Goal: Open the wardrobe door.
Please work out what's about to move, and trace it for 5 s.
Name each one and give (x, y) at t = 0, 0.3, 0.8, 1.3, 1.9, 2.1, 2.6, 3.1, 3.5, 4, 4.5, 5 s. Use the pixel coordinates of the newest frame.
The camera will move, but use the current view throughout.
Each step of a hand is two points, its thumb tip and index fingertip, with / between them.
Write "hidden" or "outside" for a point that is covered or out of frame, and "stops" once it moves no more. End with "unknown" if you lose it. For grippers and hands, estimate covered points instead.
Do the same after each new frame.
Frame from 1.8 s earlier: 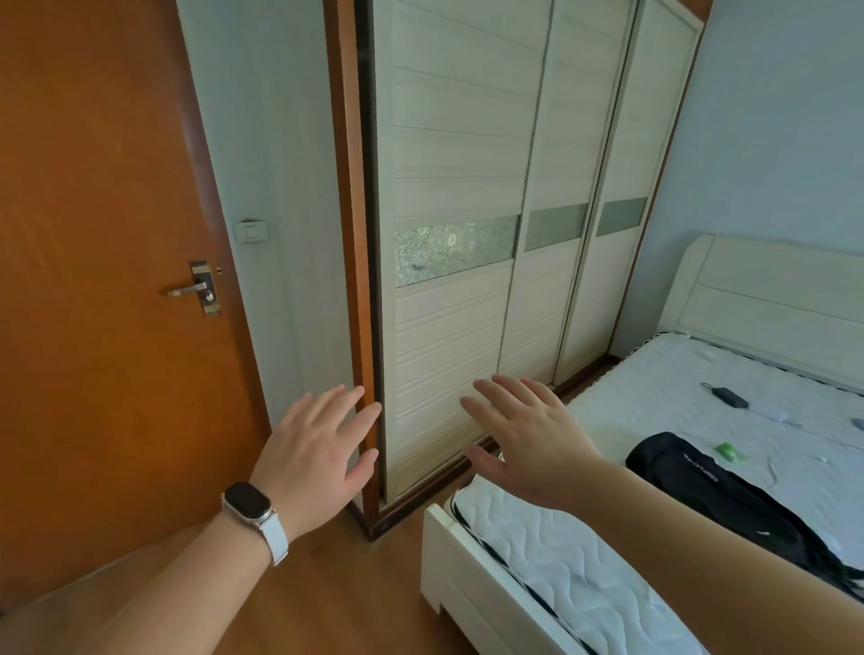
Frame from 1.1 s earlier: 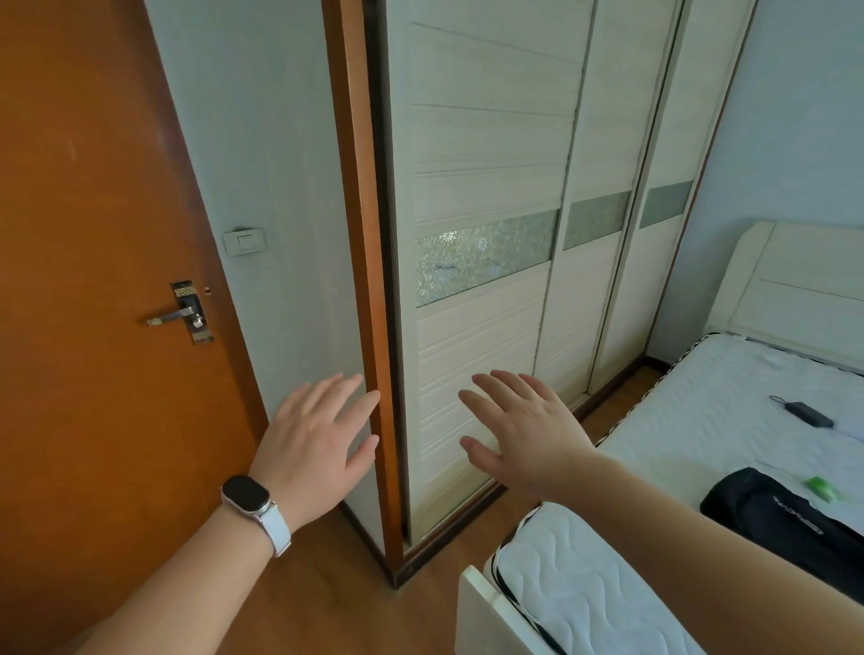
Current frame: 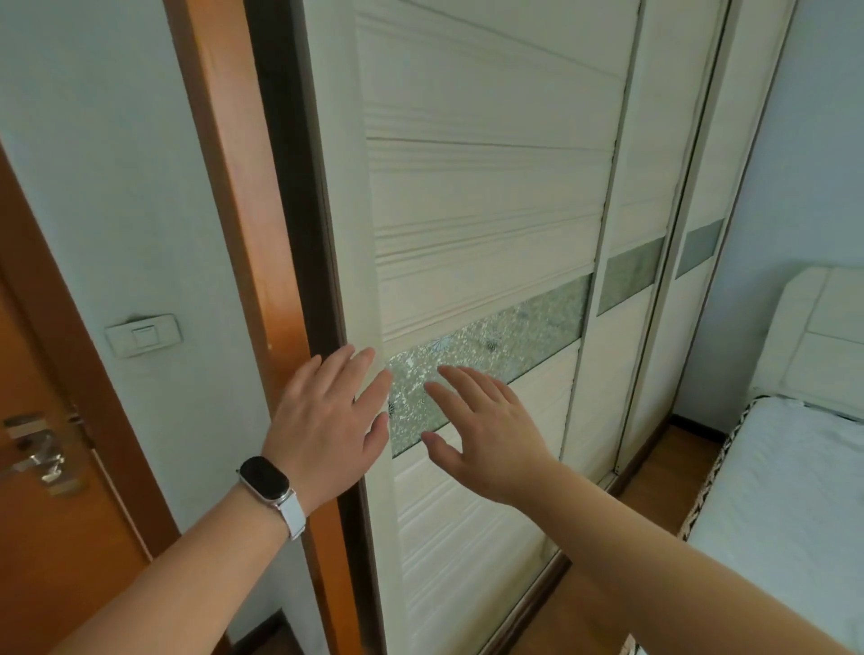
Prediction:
cream sliding wardrobe door with patterned band: (479, 297) (479, 297) (479, 291) (489, 301) (532, 285) (540, 278) (563, 274) (575, 265) (583, 262) (599, 253) (612, 250) (620, 263)
left hand: (380, 416)/(376, 380) (387, 366)/(383, 336) (393, 365)/(387, 336) (404, 351)/(406, 318) (479, 319)/(481, 297) (500, 311)/(502, 289) (528, 301)/(531, 277) (540, 293)/(544, 274) (553, 288)/(555, 272) (576, 280)/(580, 263) (587, 275)/(590, 262) (573, 299)/(577, 286)
right hand: (427, 429)/(432, 384) (409, 374)/(419, 331) (392, 339)/(406, 300) (412, 333)/(425, 290) (484, 306)/(497, 269) (503, 298)/(515, 262) (531, 285)/(540, 257) (541, 281)/(553, 251) (555, 278)/(562, 253) (578, 270)/(585, 246) (591, 264)/(597, 246) (592, 282)/(596, 266)

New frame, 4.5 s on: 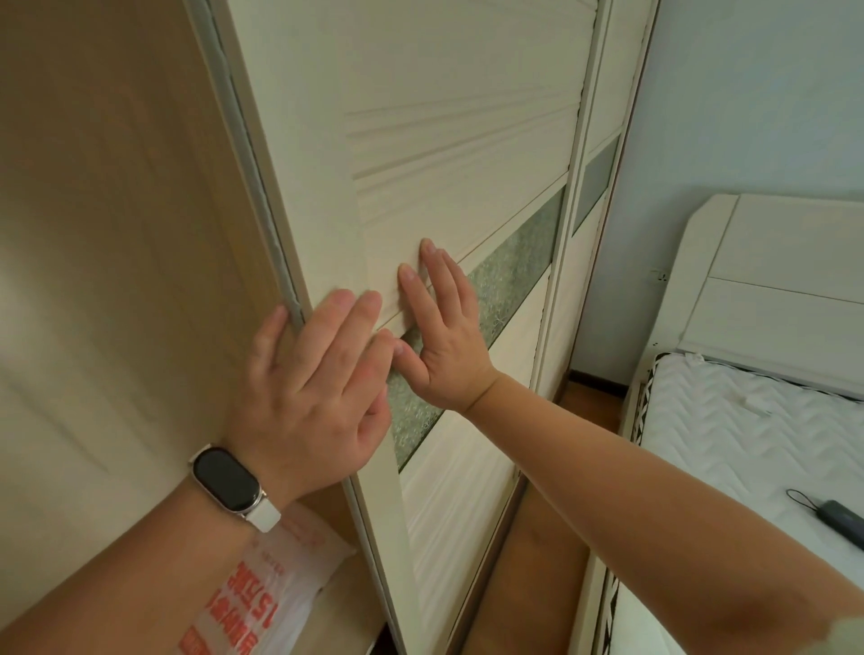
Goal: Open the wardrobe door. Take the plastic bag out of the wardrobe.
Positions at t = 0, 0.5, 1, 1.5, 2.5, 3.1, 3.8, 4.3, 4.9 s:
cream sliding wardrobe door with patterned band: (459, 236) (475, 267) (475, 267) (475, 267) hidden hidden hidden hidden hidden
white plastic bag with red print: (263, 597) (263, 597) (263, 597) (263, 597) (241, 580) (219, 604) (171, 625) outside outside
left hand: (370, 369)/(373, 325) (317, 482)/(333, 426) outside outside outside outside outside outside outside
right hand: (386, 322)/(401, 260) (387, 384)/(400, 323) outside/(216, 613) outside outside outside outside outside outside

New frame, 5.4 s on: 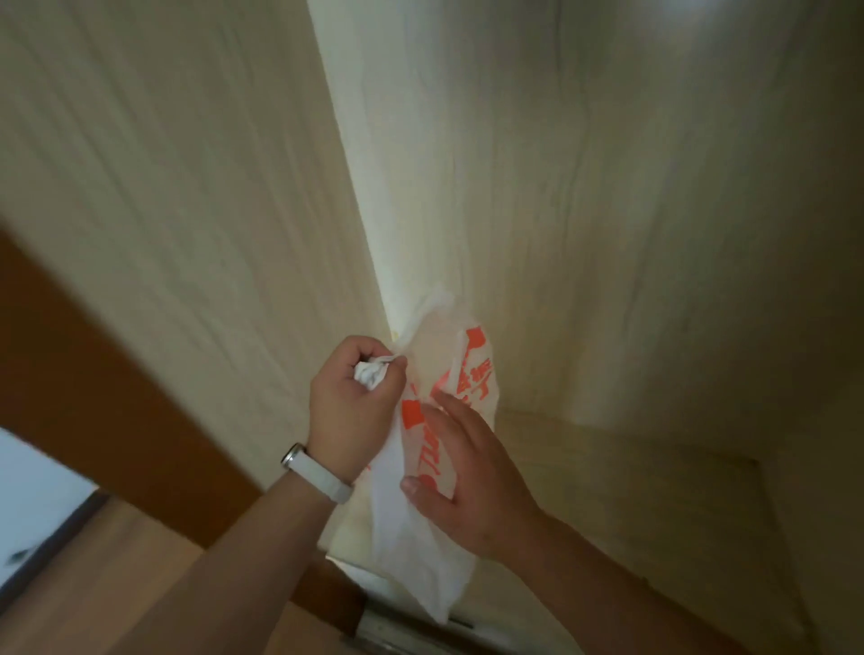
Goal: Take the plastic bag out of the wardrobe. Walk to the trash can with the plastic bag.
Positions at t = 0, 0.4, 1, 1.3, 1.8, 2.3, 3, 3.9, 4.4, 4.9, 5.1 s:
white plastic bag with red print: (432, 446) (369, 509) outside outside outside hidden hidden hidden hidden hidden hidden
left hand: (398, 360)/(390, 363) (313, 439)/(302, 446) outside outside outside unknown
right hand: (403, 478)/(421, 398) (347, 561)/(345, 472) outside outside outside outside outside unknown

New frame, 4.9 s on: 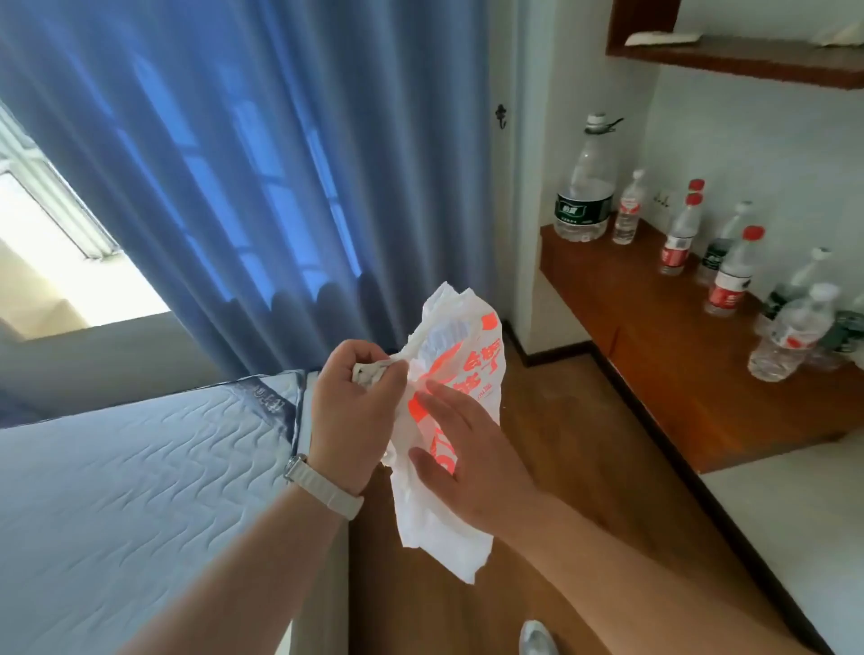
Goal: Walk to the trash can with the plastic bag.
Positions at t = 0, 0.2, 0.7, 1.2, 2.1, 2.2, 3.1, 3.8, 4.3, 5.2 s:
white plastic bag with red print: (445, 412) (418, 336) (347, 270) (270, 219) (264, 174) (260, 175) (132, 200) (41, 226) outside outside
left hand: (399, 362)/(389, 365) (372, 296)/(365, 298) (307, 245)/(300, 248) (256, 198)/(246, 195) (242, 164)/(239, 163) (235, 164)/(232, 166) (105, 192)/(102, 197) (15, 220)/(13, 220) outside outside
right hand: (405, 443)/(412, 392) (386, 368)/(387, 328) (324, 304)/(322, 273) (273, 249)/(270, 223) (263, 205)/(253, 193) (258, 203)/(246, 190) (140, 224)/(123, 216) (64, 253)/(39, 246) (10, 254)/outside outside

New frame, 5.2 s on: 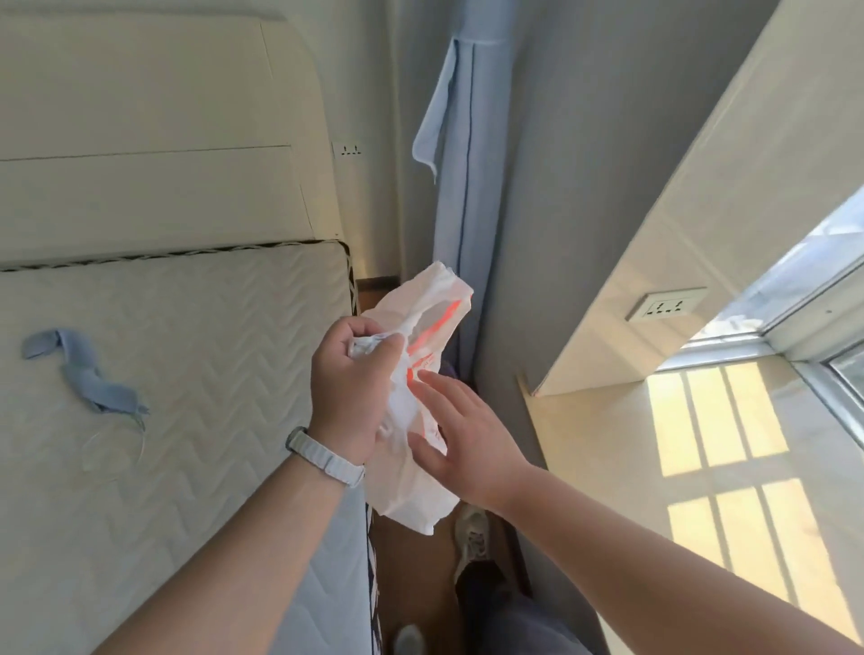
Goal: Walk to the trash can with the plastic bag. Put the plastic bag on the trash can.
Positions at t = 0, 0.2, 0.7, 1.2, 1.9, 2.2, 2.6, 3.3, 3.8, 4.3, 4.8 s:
white plastic bag with red print: (412, 392) (423, 329) (445, 242) (423, 211) (379, 194) (371, 198) (381, 248) (399, 307) (419, 326) (413, 340) (406, 353)
left hand: (400, 334)/(386, 333) (410, 283)/(401, 284) (421, 218)/(418, 213) (405, 196)/(400, 193) (363, 176)/(358, 172) (363, 188)/(357, 187) (383, 244)/(379, 245) (433, 300)/(429, 298) (438, 306)/(434, 304) (416, 334)/(411, 333) (411, 356)/(410, 355)
right hand: (408, 431)/(409, 380) (412, 367)/(410, 327) (432, 282)/(426, 256) (409, 252)/(408, 238) (372, 225)/(371, 211) (374, 226)/(375, 219) (395, 268)/(396, 265) (426, 325)/(426, 314) (439, 325)/(436, 320) (424, 348)/(421, 346) (417, 369)/(418, 370)

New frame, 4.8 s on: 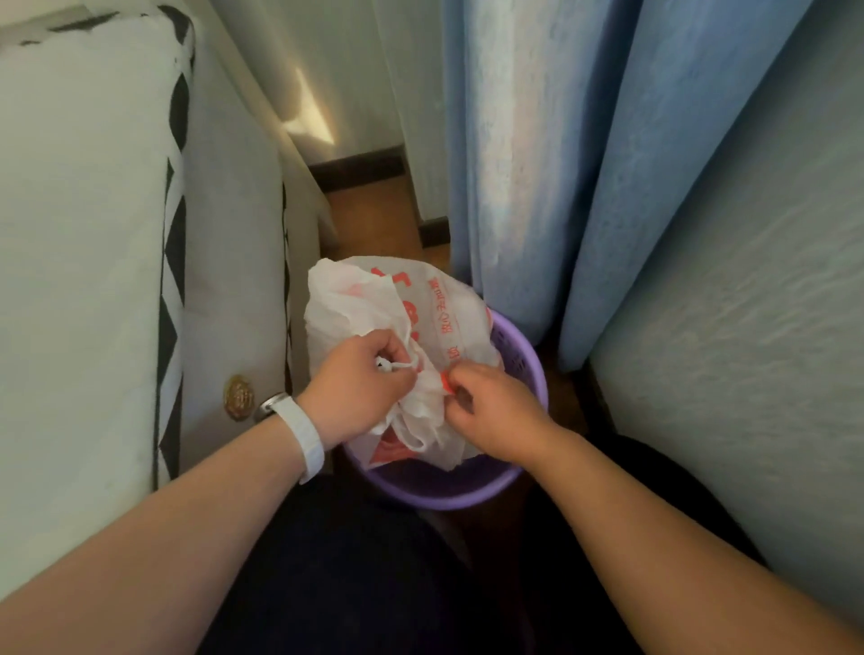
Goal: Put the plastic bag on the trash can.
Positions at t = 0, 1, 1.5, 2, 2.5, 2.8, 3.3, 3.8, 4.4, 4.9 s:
white plastic bag with red print: (402, 354) (417, 372) (451, 366) (439, 396) (441, 403) (447, 415) (449, 420) (445, 420) (437, 377) (440, 375)
left hand: (417, 367)/(408, 370) (377, 353)/(377, 356) (419, 329)/(394, 313) (427, 314)/(399, 289) (442, 357)/(440, 336) (471, 416)/(472, 402) (451, 367)/(428, 298) (412, 338)/(418, 324) (425, 342)/(437, 345) (410, 320)/(414, 333)
right hand: (441, 397)/(447, 398) (505, 365)/(501, 367) (560, 350)/(546, 346) (494, 405)/(492, 361) (517, 386)/(518, 390) (526, 377)/(527, 381) (528, 378)/(528, 383) (527, 383)/(534, 366) (497, 315)/(501, 305) (505, 314)/(501, 317)

